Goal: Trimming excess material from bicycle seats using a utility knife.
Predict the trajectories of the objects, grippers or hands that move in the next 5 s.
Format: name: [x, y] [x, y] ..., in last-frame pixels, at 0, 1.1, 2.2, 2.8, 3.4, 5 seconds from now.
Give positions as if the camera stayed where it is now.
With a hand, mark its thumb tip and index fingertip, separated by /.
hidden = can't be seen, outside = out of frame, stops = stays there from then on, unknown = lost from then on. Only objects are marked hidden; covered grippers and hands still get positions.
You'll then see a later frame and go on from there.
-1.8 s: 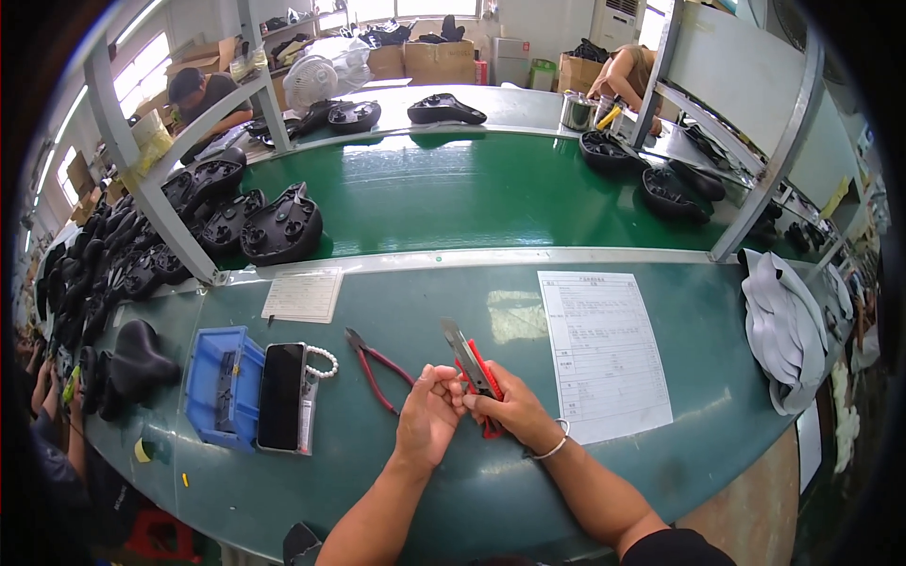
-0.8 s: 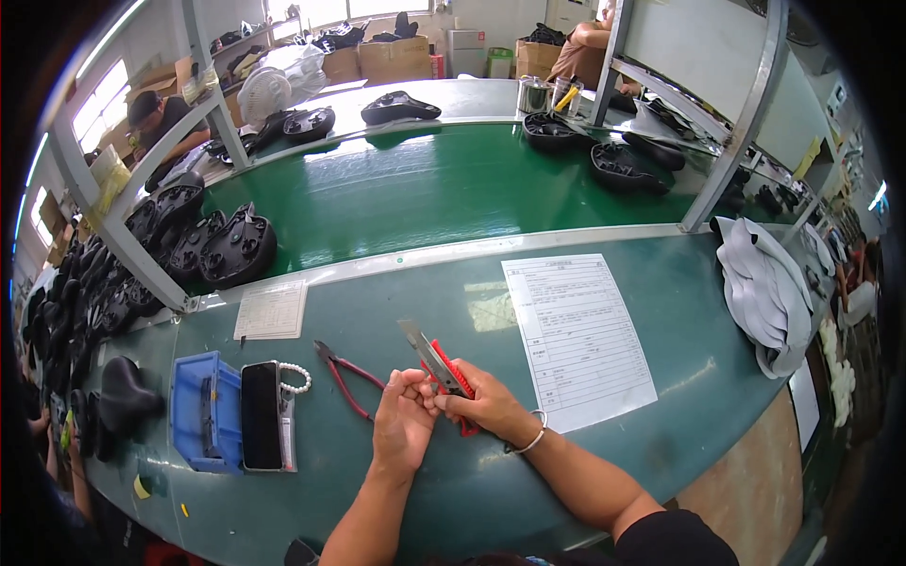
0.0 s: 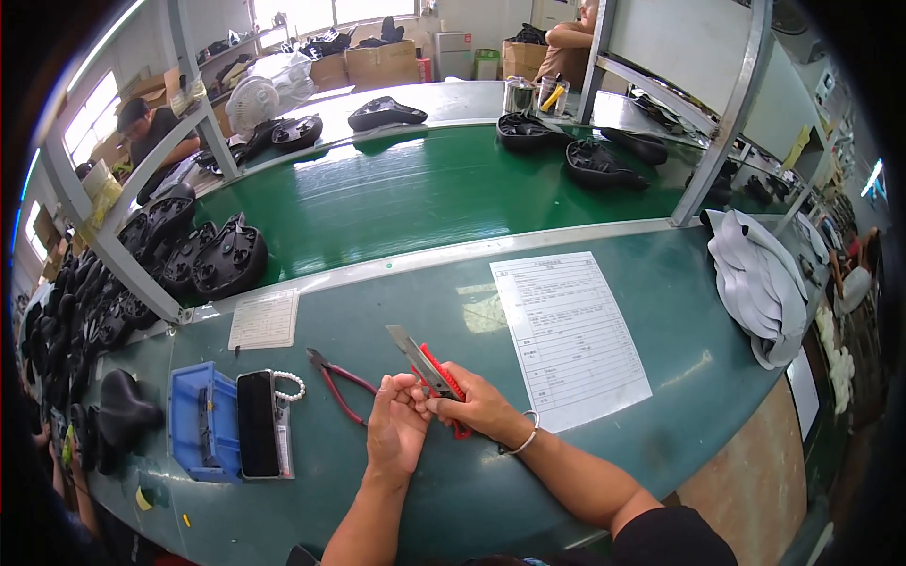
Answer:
red utility knife: [432, 374] [429, 374] [430, 367] [429, 368] [430, 370] [442, 147]
black bicycle seat: [529, 133] [529, 133] [529, 133] [529, 133] [529, 133] [441, 135]
left hand: [382, 378]/[410, 380] [381, 379]/[410, 380] outside/[606, 563] outside outside [466, 394]/[463, 387]
right hand: [428, 403]/[426, 387] [430, 404]/[425, 388] [424, 397]/[421, 379] [424, 396]/[427, 382] [425, 397]/[428, 382] [429, 159]/[436, 147]

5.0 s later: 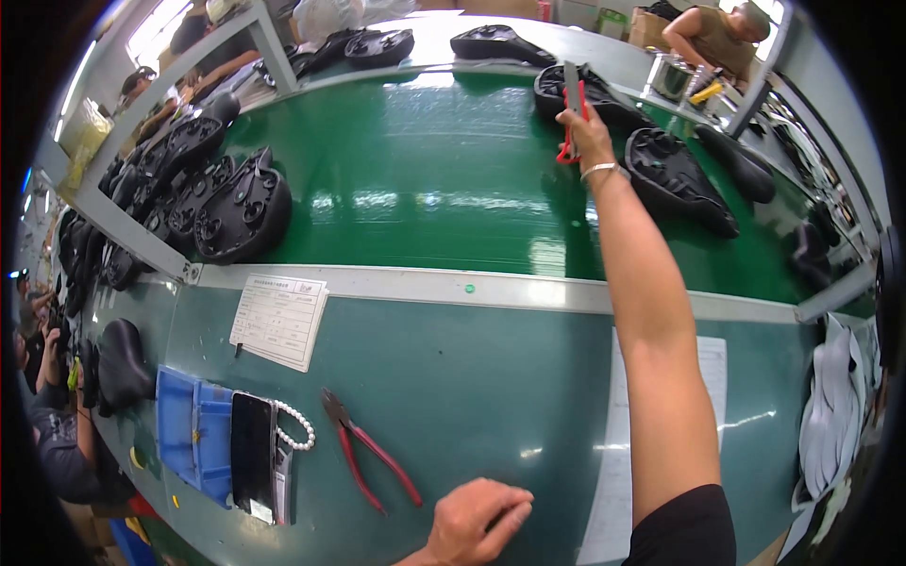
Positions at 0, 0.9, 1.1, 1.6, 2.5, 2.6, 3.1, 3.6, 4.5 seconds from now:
red utility knife: [573, 110] [519, 535] [623, 553] [591, 562] [630, 557] outside outside outside outside
black bicycle seat: [583, 96] [472, 497] [442, 555] outside outside outside outside outside outside
left hand: [521, 505]/[520, 496] [414, 466]/[406, 425] [357, 507]/[356, 495] [515, 544]/[486, 545] outside outside outside outside outside
right hand: [554, 121]/[564, 107] [517, 556]/[521, 530] outside/[606, 546] outside/[589, 554] outside/[633, 545] outside/[573, 564] outside outside outside

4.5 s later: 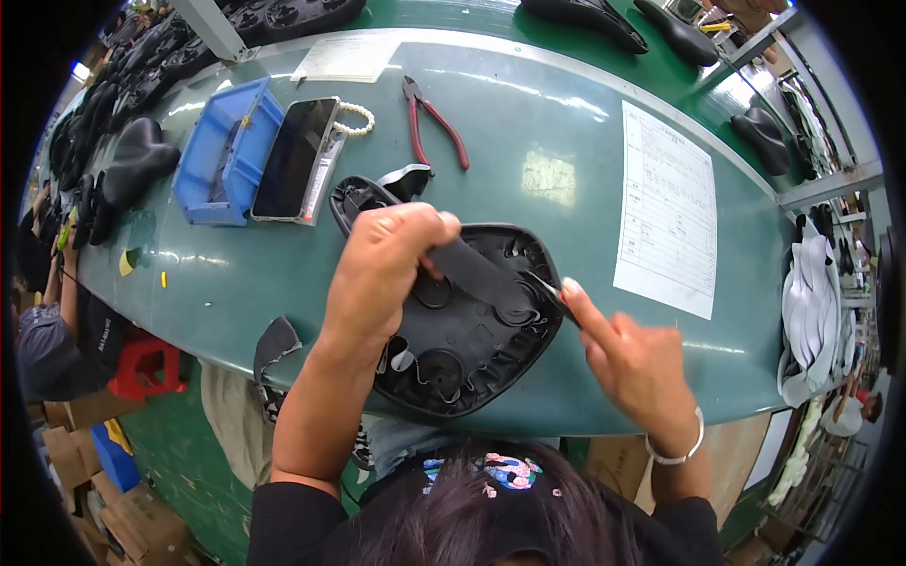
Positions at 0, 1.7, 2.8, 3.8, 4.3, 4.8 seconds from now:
red utility knife: [569, 308] [634, 347] [593, 440] [674, 61] [633, 26] [691, 214]
black bicycle seat: [456, 311] [515, 365] outside stops
black bicycle seat: [580, 17] [580, 17] [580, 17] [580, 17] outside [549, 194]
black bicycle seat: [679, 34] [679, 34] [679, 34] [679, 34] outside [674, 144]
black and gray trim strip: [474, 272] [516, 296] [247, 181] [437, 142] stops
left hand: [451, 219]/[451, 246] [513, 268]/[524, 239] [192, 136]/[222, 140] outside outside [478, 139]/[492, 125]
right hand: [595, 341]/[568, 286] [654, 378]/[641, 322] [584, 460]/[616, 413] [656, 54]/[661, 49] [617, 26]/[627, 17] [670, 230]/[678, 208]

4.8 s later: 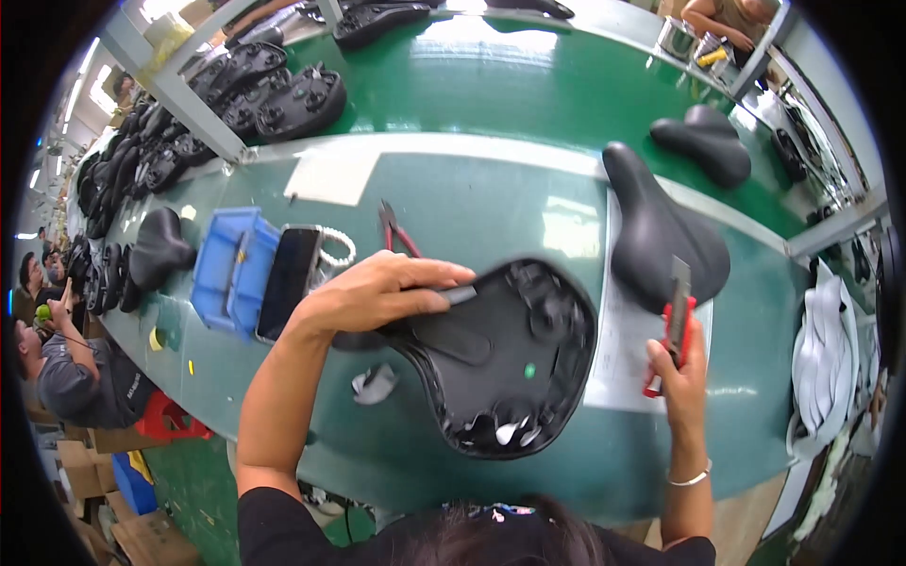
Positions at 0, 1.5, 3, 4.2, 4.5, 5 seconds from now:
red utility knife: [675, 323] [486, 418] [506, 434] [554, 459] [535, 432] [525, 482]
black bicycle seat: [495, 354] [388, 468] [397, 419] [393, 483] [435, 464] [376, 504]
black and gray trim strip: hidden [394, 394] [448, 338] [248, 383] [463, 387] [407, 364]
left hand: [435, 290]/[455, 265] [350, 426]/[354, 388] [384, 290]/[377, 314] [234, 381]/[250, 374] [454, 402]/[430, 390] [229, 266]/[238, 304]
right hand: [649, 344]/[662, 315] [501, 438]/[513, 389] [533, 462]/[512, 420] [591, 492]/[553, 452] [573, 454]/[538, 417] [549, 517]/[524, 480]

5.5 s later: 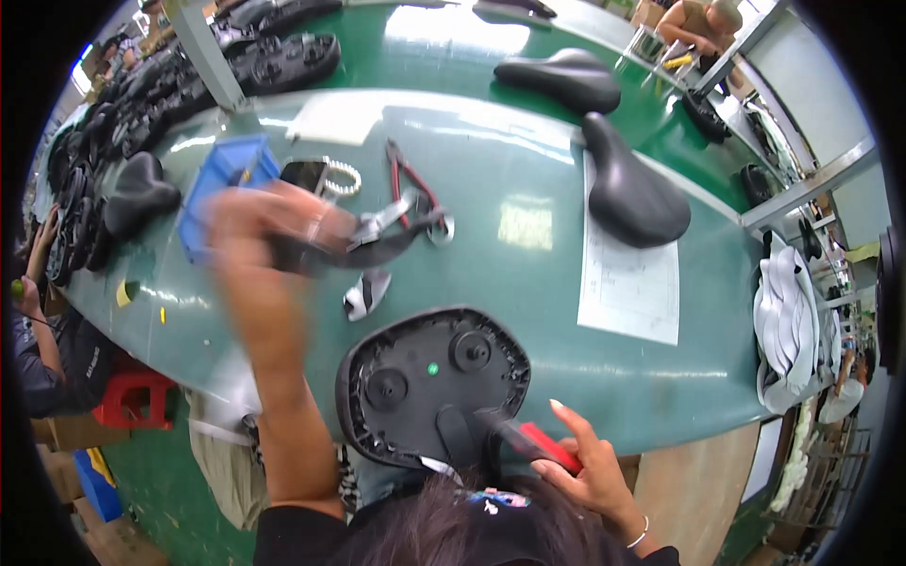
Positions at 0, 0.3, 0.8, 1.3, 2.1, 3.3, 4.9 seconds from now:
red utility knife: [538, 443] [631, 343] [633, 97] [537, 74] [571, 316] [561, 275] [539, 367]
black bicycle seat: [432, 389] [424, 310] [412, 18] stops
black bicycle seat: [565, 78] [565, 78] [565, 78] [479, 64] [464, 285] [455, 367] [450, 358]
black and gray trim strip: [304, 255] [354, 247] [393, 323] stops
black and gray trim strip: hidden hidden hidden hidden [473, 201] [490, 296] [495, 299]
left hand: [312, 221]/[293, 227] [389, 240]/[369, 227] [499, 282]/[506, 275] [492, 253]/[498, 262] [458, 217]/[447, 209] [439, 343]/[429, 299] [479, 268]/[471, 282]
right hand: [537, 464]/[553, 412] [604, 357]/[617, 337] [619, 84]/[625, 79] [523, 70]/[522, 68] [585, 351]/[582, 305] [539, 295]/[559, 251] [553, 403]/[548, 353]

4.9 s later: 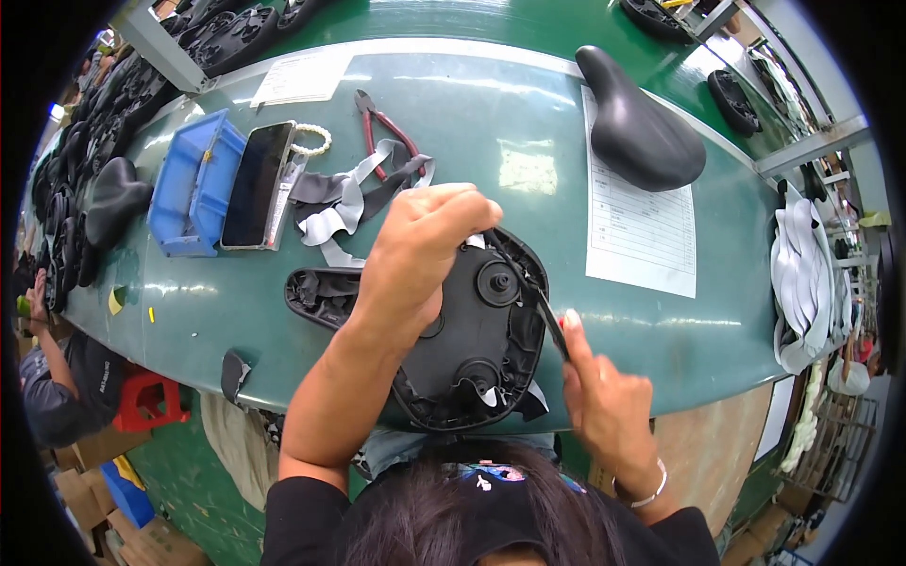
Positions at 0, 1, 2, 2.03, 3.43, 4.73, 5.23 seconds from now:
red utility knife: [555, 328] [593, 265] [587, 414] [589, 410] [660, 367] [540, 5] outside
black bicycle seat: [450, 328] [497, 323] [489, 380] [490, 381] [410, 95] [345, 14] [345, 14]
black and gray trim strip: [503, 255] [407, 244] [449, 282] [439, 280] [349, 207] hidden hidden
left hand: [481, 220]/[473, 237] [411, 213]/[422, 244] [332, 136]/[378, 274] [298, 141]/[355, 274] [339, 152]/[334, 150] [523, 209]/[515, 210] [534, 214]/[527, 214]
right hand: [571, 368]/[565, 314] [613, 283]/[579, 244] [586, 442]/[605, 391] [582, 443]/[607, 391] [653, 377]/[673, 342] [524, 3]/outside outside

